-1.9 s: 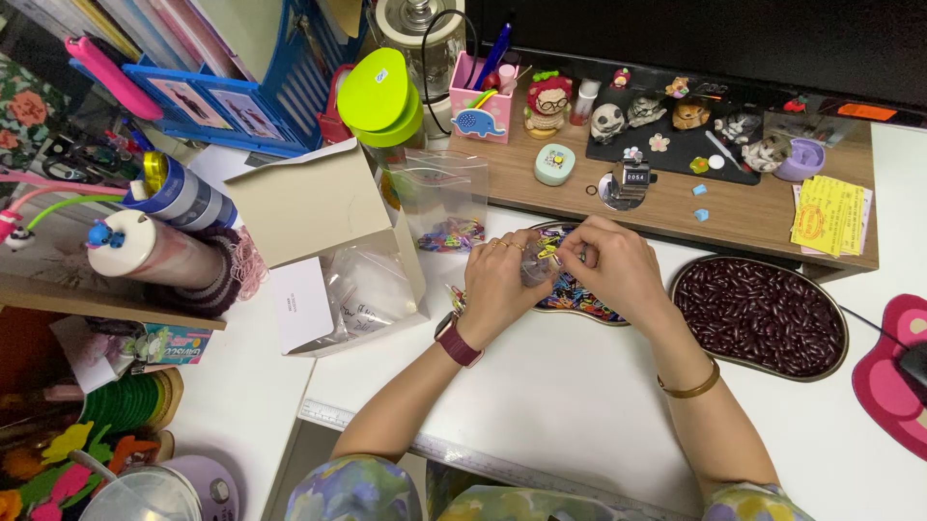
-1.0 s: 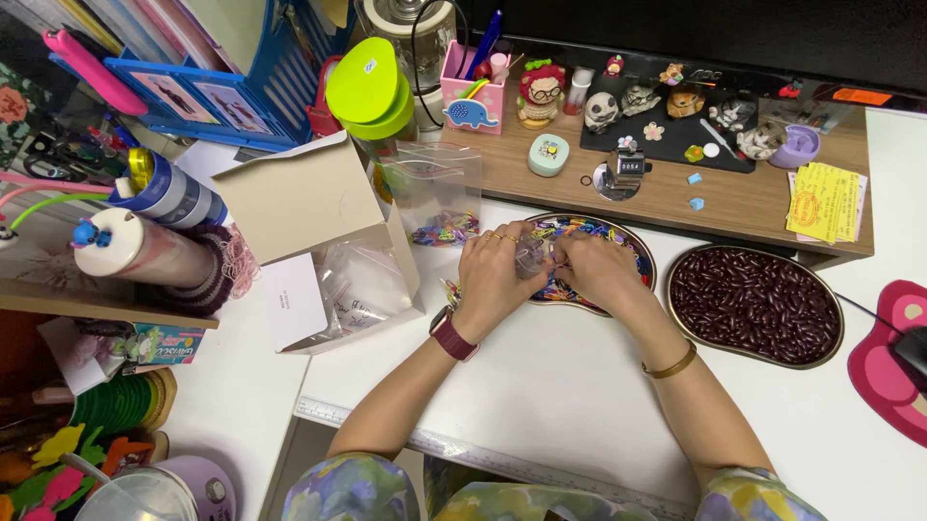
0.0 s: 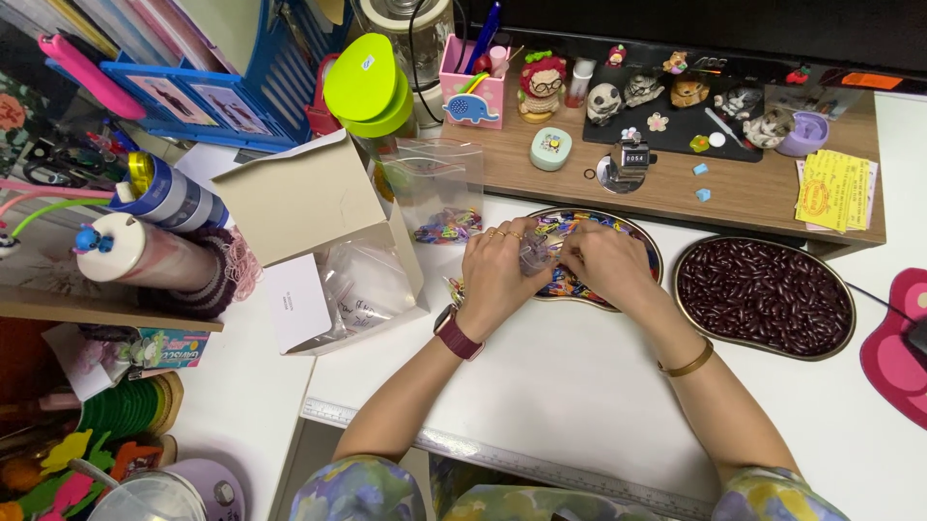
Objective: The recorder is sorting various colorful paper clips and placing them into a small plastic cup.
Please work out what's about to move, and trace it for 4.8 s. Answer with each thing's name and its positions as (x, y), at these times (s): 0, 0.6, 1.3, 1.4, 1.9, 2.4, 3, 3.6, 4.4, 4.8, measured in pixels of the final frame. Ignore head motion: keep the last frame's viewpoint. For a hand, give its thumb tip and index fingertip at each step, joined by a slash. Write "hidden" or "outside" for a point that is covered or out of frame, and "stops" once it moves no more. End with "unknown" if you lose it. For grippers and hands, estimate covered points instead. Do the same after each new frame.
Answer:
right hand: (570, 259)/(574, 261) (569, 262)/(571, 249) (567, 260)/(567, 253) (560, 268)/(559, 254) (563, 233)/(560, 232) (590, 281)/(609, 265) (565, 237)/(563, 240) (566, 261)/(566, 260) (558, 234)/(555, 230) (568, 272)/(570, 248)

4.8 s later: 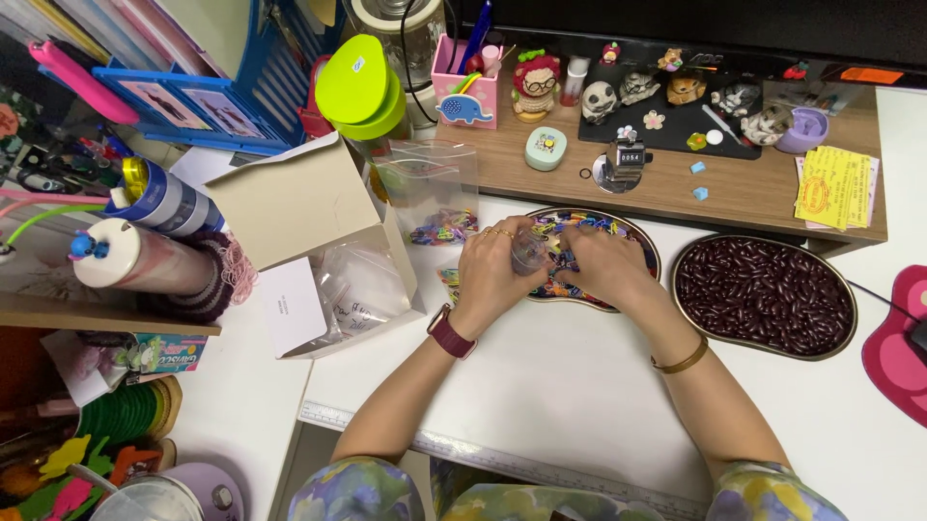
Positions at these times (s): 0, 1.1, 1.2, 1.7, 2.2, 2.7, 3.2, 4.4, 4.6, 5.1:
right hand: (567, 274)/(569, 250) (581, 262)/(589, 262) (578, 254)/(586, 258) (585, 270)/(595, 260) (594, 249)/(595, 257) (576, 254)/(580, 248) (577, 259)/(587, 262) (561, 260)/(558, 255) (568, 250)/(569, 248) (564, 255)/(560, 233)

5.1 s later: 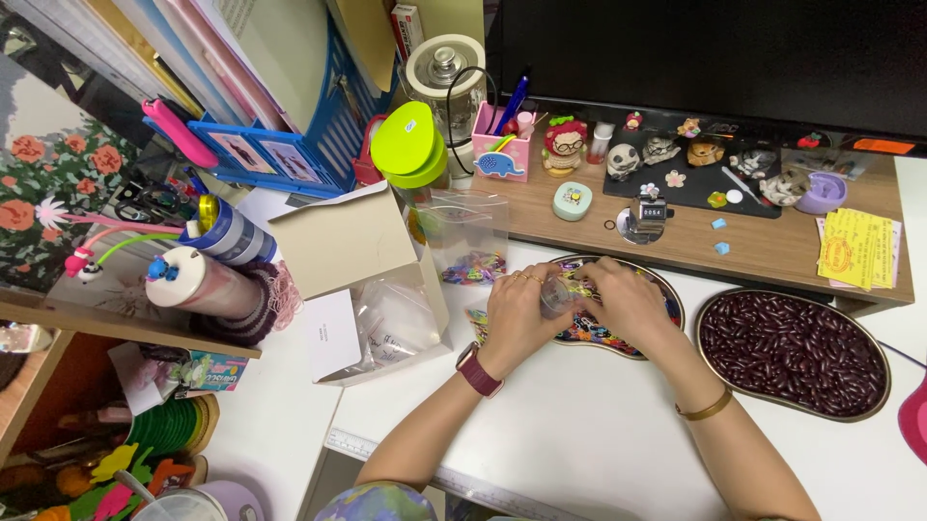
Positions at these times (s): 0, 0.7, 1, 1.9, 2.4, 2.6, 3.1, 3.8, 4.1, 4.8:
right hand: (586, 301)/(582, 280) (592, 286)/(592, 290) (575, 296)/(571, 292) (588, 308)/(588, 299) (590, 305)/(591, 304) (593, 301)/(597, 303) (601, 302)/(615, 281) (606, 299)/(610, 304) (586, 291)/(587, 289) (590, 285)/(590, 285)

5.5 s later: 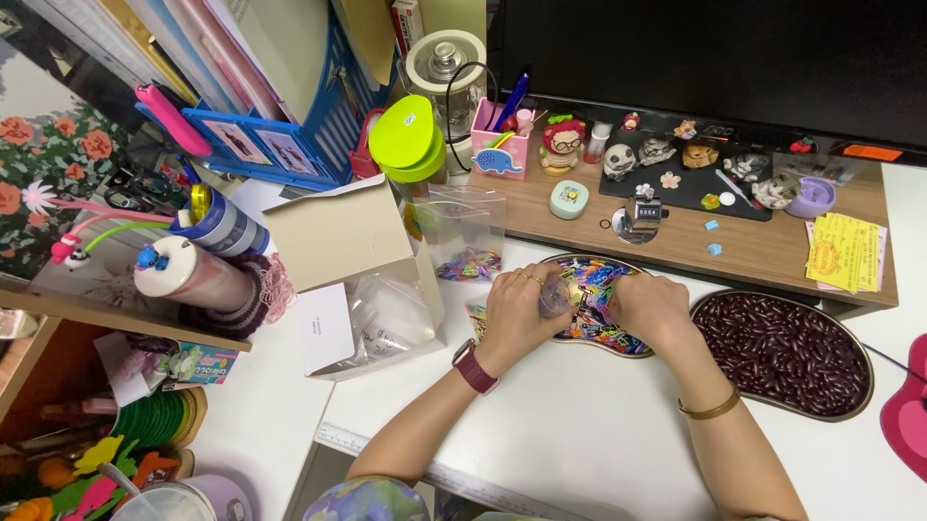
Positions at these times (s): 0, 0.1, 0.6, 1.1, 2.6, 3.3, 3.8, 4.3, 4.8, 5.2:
right hand: (615, 313)/(630, 306) (609, 317)/(628, 299) (607, 289)/(603, 291) (620, 305)/(638, 292) (591, 284)/(584, 277) (621, 313)/(632, 306) (583, 288)/(577, 287) (599, 307)/(602, 305) (579, 288)/(580, 291) (595, 312)/(601, 292)

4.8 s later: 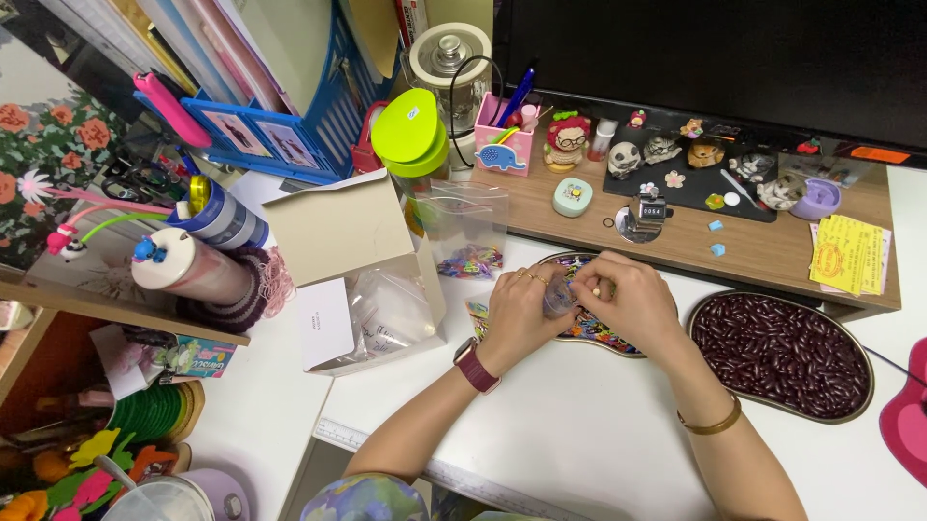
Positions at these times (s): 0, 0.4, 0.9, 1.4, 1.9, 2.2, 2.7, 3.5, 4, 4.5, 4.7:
small clear zip bag: (558, 297) (558, 297) (557, 296) (557, 295) (555, 296) (555, 296) (556, 295) (544, 283) (484, 281) (444, 247) (456, 244)
left hand: (573, 316)/(565, 273) (570, 316)/(566, 273) (571, 316)/(565, 272) (571, 316)/(564, 272) (571, 315)/(565, 271) (572, 315)/(564, 271) (572, 313)/(564, 272) (570, 308)/(542, 233) (523, 319)/(457, 282) (401, 317)/(390, 279) (405, 332)/(414, 280)
right hand: (581, 288)/(583, 291) (596, 312)/(603, 292) (606, 298)/(602, 296) (589, 277)/(590, 276) (603, 301)/(609, 305) (619, 300)/(622, 306) (623, 301)/(618, 302) (548, 310)/(553, 295) (515, 263)/(508, 260) (458, 227)/(448, 205) (480, 220)/(477, 199)

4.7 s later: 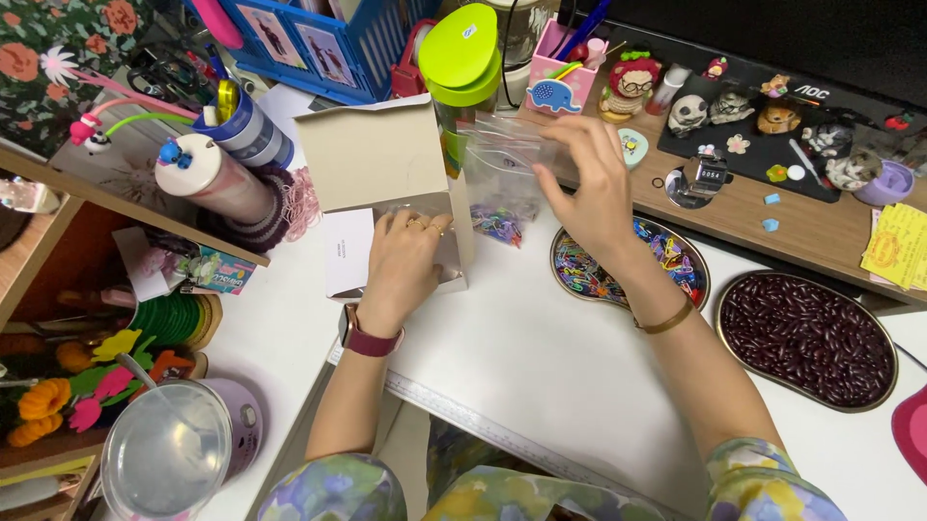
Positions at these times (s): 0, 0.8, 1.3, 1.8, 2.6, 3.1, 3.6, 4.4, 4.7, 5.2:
small clear zip bag with handwriting: (443, 253) (537, 250) (618, 283) (605, 268) (599, 267) (598, 267) (595, 268) (602, 264) stops
left hand: (433, 274)/(449, 221) (497, 204)/(503, 201) (629, 316)/(648, 205) (632, 298)/(622, 204) (621, 296)/(602, 228) (623, 294)/(600, 228) (628, 298)/(607, 227) (624, 296)/(602, 238) stops
right hand: (536, 162)/(539, 136) (566, 281)/(579, 223) (616, 263)/(620, 256) (626, 276)/(613, 277) (643, 292)/(663, 259) (645, 271)/(644, 276) (611, 270)/(607, 270) (646, 288)/(669, 270) (641, 276)/(645, 277) (632, 260)/(626, 255)

